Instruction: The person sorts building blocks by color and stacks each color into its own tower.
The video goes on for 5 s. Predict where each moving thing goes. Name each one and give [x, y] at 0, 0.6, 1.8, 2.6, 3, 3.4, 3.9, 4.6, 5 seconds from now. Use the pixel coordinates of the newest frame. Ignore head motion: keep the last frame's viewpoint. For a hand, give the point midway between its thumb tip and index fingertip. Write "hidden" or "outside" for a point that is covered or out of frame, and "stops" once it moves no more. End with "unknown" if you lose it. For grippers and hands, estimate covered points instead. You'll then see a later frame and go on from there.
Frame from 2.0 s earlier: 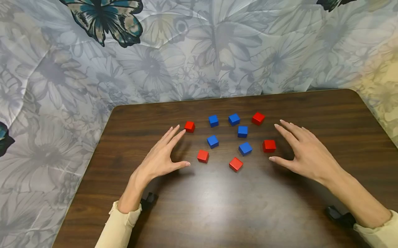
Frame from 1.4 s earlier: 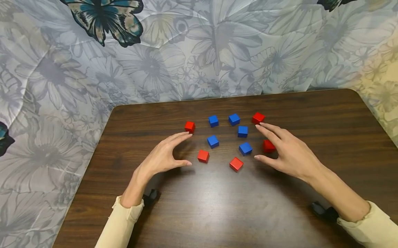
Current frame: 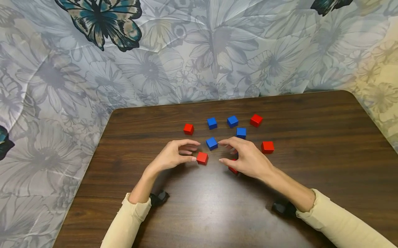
red block: [202, 158] [202, 158] [202, 158] [202, 157] [200, 155] [197, 154] [191, 155] [185, 162] [183, 165]
left hand: [203, 152] [204, 153] [205, 157] [205, 157] [203, 155] [199, 154] [193, 156] [187, 163] [186, 167]
right hand: [225, 153] [216, 155] [210, 160] [209, 158] [207, 156] [204, 155] [199, 157] [193, 164] [192, 168]

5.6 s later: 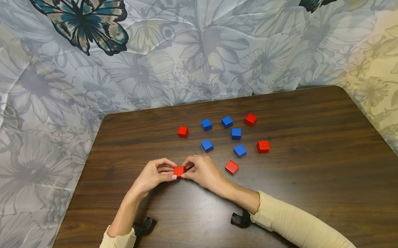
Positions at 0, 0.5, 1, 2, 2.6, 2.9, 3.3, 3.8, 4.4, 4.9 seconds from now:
right hand: [187, 173] [187, 176] [187, 177] [199, 162] [212, 158] [221, 157] [229, 157] [235, 161] [238, 167] [238, 170]

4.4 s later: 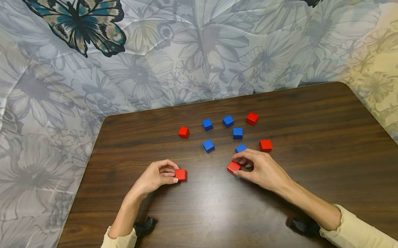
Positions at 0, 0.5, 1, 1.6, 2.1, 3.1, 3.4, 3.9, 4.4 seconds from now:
red block: [234, 167] [234, 168] [233, 169] [233, 168] [230, 168] [215, 164] [212, 163] [203, 163] [199, 165]
right hand: [239, 167] [240, 170] [239, 171] [240, 170] [237, 169] [222, 165] [218, 164] [210, 164] [205, 166]

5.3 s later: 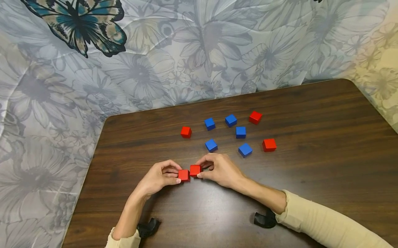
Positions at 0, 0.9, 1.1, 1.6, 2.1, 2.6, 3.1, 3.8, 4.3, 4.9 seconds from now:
right hand: [202, 172] [200, 175] [200, 176] [199, 176] [199, 176] [199, 172] [207, 160] [225, 146] [239, 139] [255, 131]

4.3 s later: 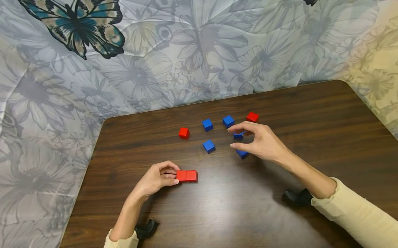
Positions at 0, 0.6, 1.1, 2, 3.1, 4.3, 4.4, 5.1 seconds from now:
red block: [266, 145] [266, 145] [266, 145] [266, 145] [266, 145] [264, 136] [263, 136] [249, 141]
right hand: [236, 139] [252, 131] [263, 129] [272, 136] [270, 146] [268, 136] [268, 135] [254, 140]

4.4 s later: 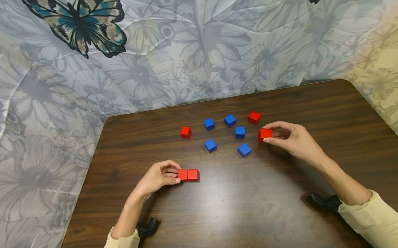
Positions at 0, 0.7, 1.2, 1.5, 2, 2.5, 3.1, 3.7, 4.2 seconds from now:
red block: [266, 136] [251, 140] [242, 142] [232, 143] [221, 147] [208, 155] [193, 163] [189, 166] [184, 168]
right hand: [270, 135] [256, 140] [246, 143] [238, 145] [225, 149] [212, 156] [198, 165] [193, 168] [189, 171]

